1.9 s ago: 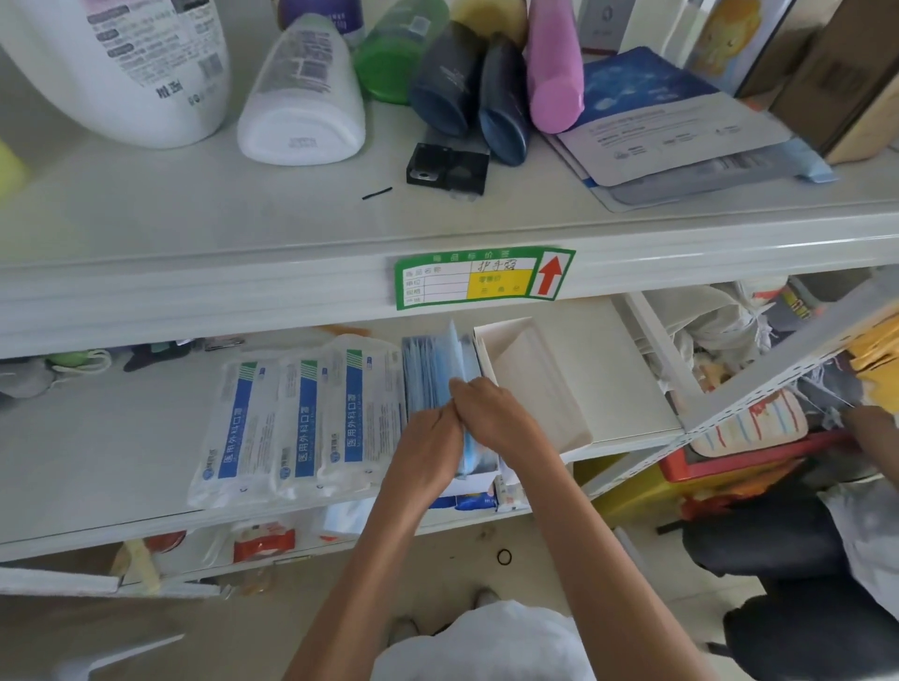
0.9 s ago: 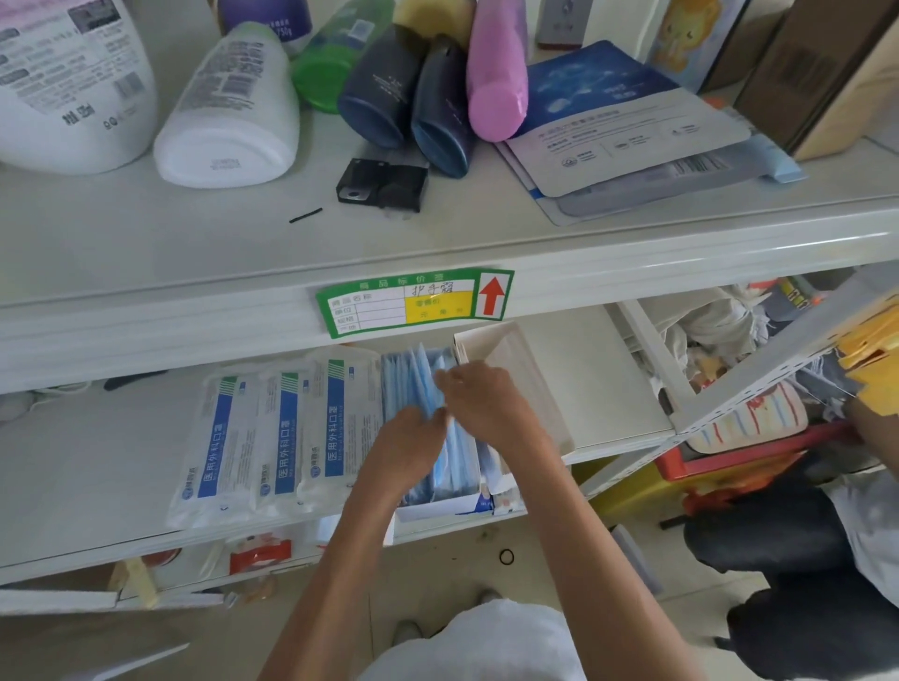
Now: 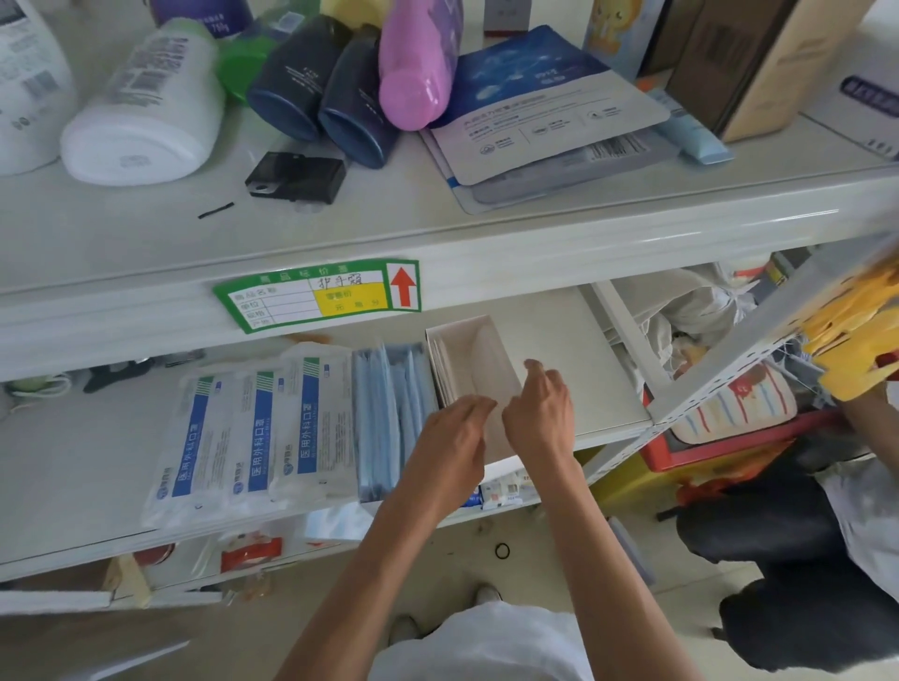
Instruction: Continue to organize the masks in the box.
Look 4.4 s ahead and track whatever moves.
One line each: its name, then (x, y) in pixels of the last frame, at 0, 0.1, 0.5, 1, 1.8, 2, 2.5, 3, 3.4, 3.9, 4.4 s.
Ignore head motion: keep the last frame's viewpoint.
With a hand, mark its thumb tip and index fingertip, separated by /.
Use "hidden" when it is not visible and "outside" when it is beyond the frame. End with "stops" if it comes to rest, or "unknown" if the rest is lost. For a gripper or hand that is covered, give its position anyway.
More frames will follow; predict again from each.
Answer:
stack of blue masks: (391, 407) (391, 407) (391, 407) (391, 407) (391, 407) (391, 407) (391, 407) (399, 403) (386, 394) (382, 385) (380, 385)
stack of white masks: (471, 372) (473, 370) (472, 365) (468, 366) (470, 378) (458, 384) (474, 384) (435, 381) stops
left hand: (478, 429)/(497, 396) (478, 434)/(495, 396) (475, 441)/(512, 373) (468, 433)/(511, 382) (463, 428)/(446, 388) (450, 424)/(432, 377) (451, 432)/(450, 394) (396, 463)/(385, 406) (400, 459)/(392, 408) (408, 472)/(387, 416) (409, 449)/(370, 395)
right hand: (526, 404)/(527, 370) (529, 410)/(521, 396) (520, 392)/(512, 395) (508, 404)/(519, 396) (449, 396)/(468, 404) (437, 397)/(448, 412) (479, 399)/(479, 387) (448, 398)/(443, 408) (431, 429)/(427, 416) (407, 421)/(413, 389) (411, 420)/(411, 427)

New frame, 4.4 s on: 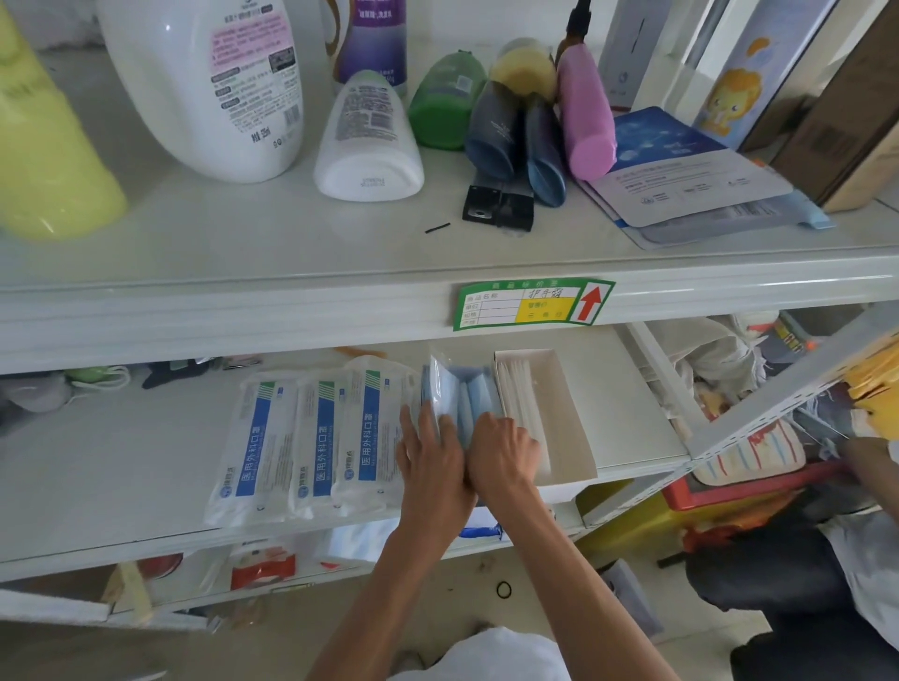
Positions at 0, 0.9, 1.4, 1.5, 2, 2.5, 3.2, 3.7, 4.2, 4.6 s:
stack of blue masks: (459, 399) (468, 408) (462, 398) (462, 398) (461, 401) (460, 411) (461, 414) (459, 419) (461, 417) (459, 410)
left hand: (480, 462)/(445, 408) (463, 455)/(444, 384) (469, 428)/(453, 408) (474, 432)/(455, 411) (470, 439)/(453, 404) (463, 460)/(446, 418) (454, 455)/(441, 410) (471, 460)/(434, 411) (467, 467)/(435, 414) (475, 474)/(436, 415)
right hand: (481, 435)/(482, 442) (476, 418)/(488, 426) (482, 422)/(483, 434) (480, 431)/(485, 442) (492, 426)/(491, 426) (462, 456)/(459, 417) (475, 460)/(471, 445) (488, 466)/(492, 442) (473, 470)/(477, 454) (468, 463)/(479, 417)

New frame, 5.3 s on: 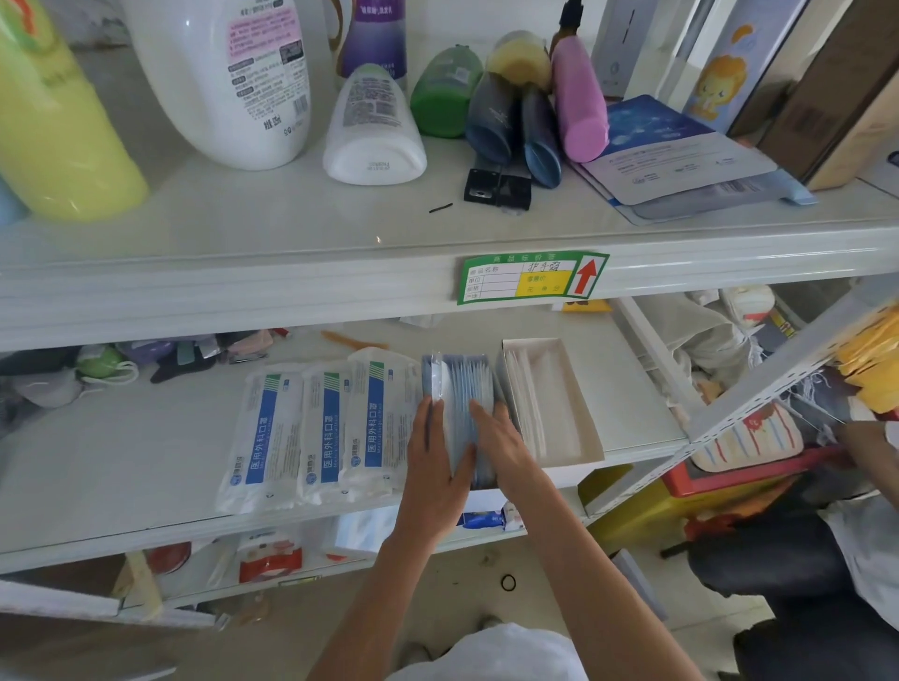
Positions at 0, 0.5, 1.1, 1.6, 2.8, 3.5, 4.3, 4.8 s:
white wrapped mask: hidden (487, 389) (485, 389) (515, 399) (428, 376) (436, 387) (568, 385) (555, 383)
blue wrapped mask: hidden hidden hidden hidden (525, 382) (491, 396) (491, 396) (488, 385)
left hand: (468, 437)/(436, 398) (477, 435)/(433, 397) (468, 447)/(436, 399) (467, 447)/(442, 397) (431, 393)/(418, 375) (460, 403)/(467, 384) (496, 419)/(486, 426) (487, 403)/(478, 409)
right hand: (470, 398)/(484, 406) (481, 421)/(476, 427) (468, 413)/(475, 421) (538, 395)/(530, 390) (544, 387)/(536, 370) (481, 355)/(461, 396) (589, 393)/(585, 380) (578, 385)/(575, 375)

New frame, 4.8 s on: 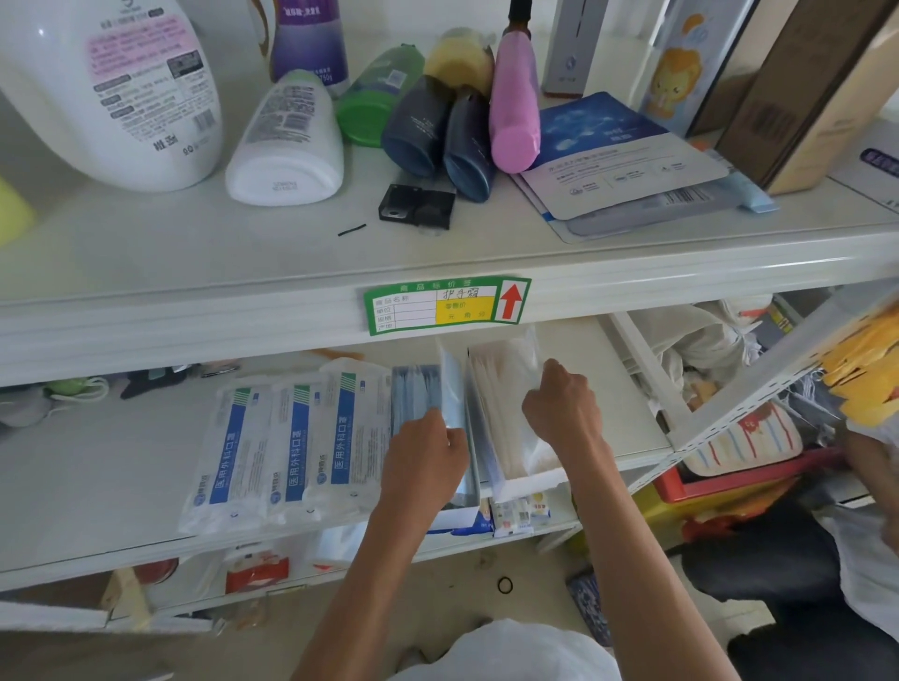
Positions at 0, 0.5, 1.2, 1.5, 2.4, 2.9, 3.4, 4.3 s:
stack of blue masks: (417, 396) (417, 396) (428, 399) (427, 397) (428, 410) (432, 436) (438, 437) (443, 424)
white wrapped mask: hidden hidden hidden hidden (413, 406) (416, 420) (425, 430) (424, 425)
left hand: (450, 421)/(442, 425) (446, 430)/(439, 451) (451, 431)/(446, 451) (454, 420)/(450, 432) (432, 465)/(419, 446) (419, 449)/(402, 438) (406, 438)/(412, 442) (412, 440)/(410, 437)
right hand: (547, 399)/(544, 388) (528, 421)/(532, 409) (522, 437)/(518, 438) (509, 438)/(516, 444) (412, 432)/(421, 453) (448, 431)/(447, 446) (458, 435)/(456, 447) (458, 434)/(424, 409)

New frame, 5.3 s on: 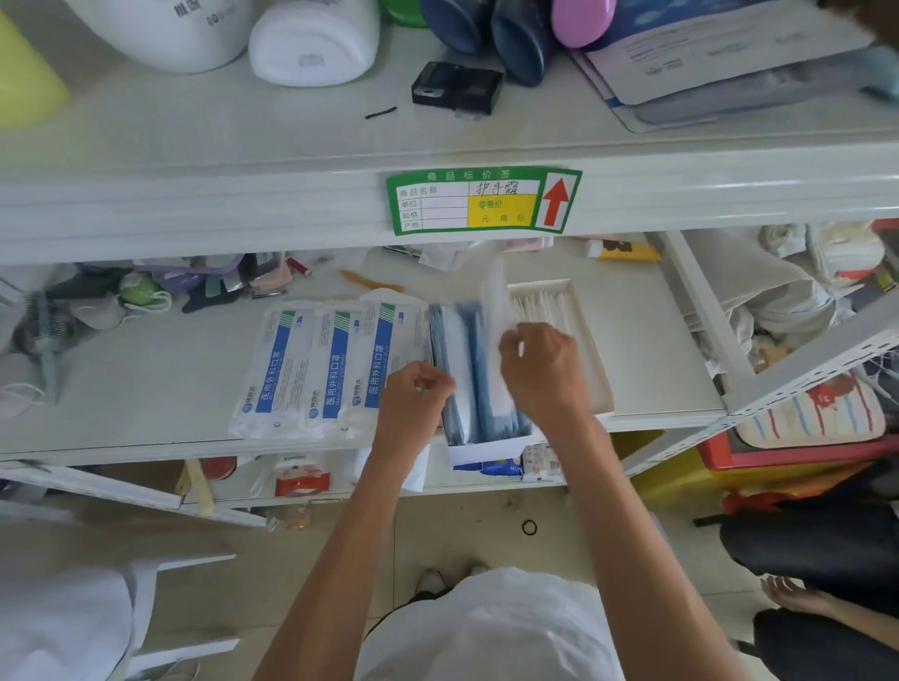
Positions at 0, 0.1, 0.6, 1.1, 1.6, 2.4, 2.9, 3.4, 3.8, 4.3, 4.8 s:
stack of blue masks: (480, 372) (480, 372) (480, 372) (479, 348) (468, 353) (477, 353) (477, 354) (475, 355) (476, 361) stops
white wrapped mask: (496, 330) (534, 311) (560, 341) hidden hidden hidden hidden hidden hidden hidden hidden
left hand: (448, 379)/(448, 379) (449, 378)/(451, 377) (467, 378)/(462, 389) (512, 392)/(507, 392) (437, 403)/(437, 383) (446, 390)/(442, 373) (450, 387)/(440, 369) (478, 393)/(445, 362) (415, 387)/(402, 355) (455, 383)/(427, 351) (477, 384)/(446, 366)
right hand: (521, 328)/(513, 358) (563, 297)/(553, 338) (570, 363)/(576, 374) (521, 362)/(534, 390) (490, 390)/(485, 374) (451, 361)/(452, 385) (446, 373)/(459, 377) (481, 348)/(471, 370) (479, 348)/(477, 372) (480, 346)/(470, 374) (475, 353)/(476, 372)

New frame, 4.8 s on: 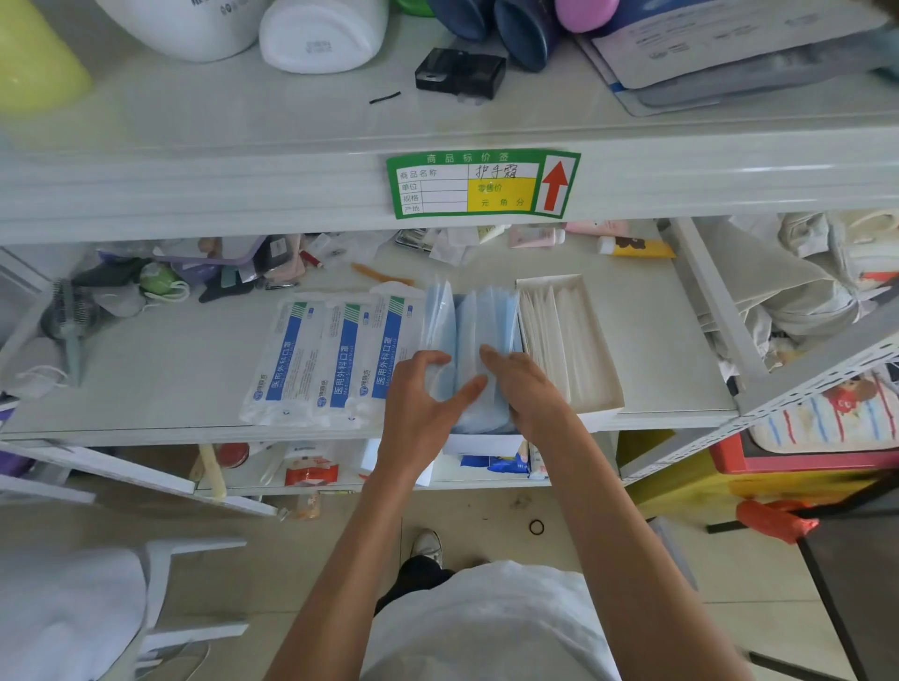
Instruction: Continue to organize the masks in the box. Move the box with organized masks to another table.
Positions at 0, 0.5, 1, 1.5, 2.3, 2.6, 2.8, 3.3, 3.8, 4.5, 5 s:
white wrapped mask: hidden (442, 349) (450, 308) (496, 278) (545, 327) stops
left hand: (481, 375)/(451, 357) (433, 373)/(430, 364) (447, 350)/(437, 350) (487, 338)/(481, 334) (475, 390)/(471, 362) (468, 383)/(461, 373) (458, 381)/(459, 390) (459, 382)/(464, 379) (460, 382)/(452, 363) (454, 389)/(443, 368) (465, 374)/(451, 355)
right hand: (481, 345)/(482, 364) (488, 345)/(488, 363) (491, 325)/(501, 317) (467, 291)/(471, 353) (583, 352)/(578, 338) (578, 346)/(581, 324) (510, 350)/(518, 368) (448, 346)/(455, 378) (451, 368)/(464, 369) (424, 372)/(449, 379) (464, 370)/(467, 366)

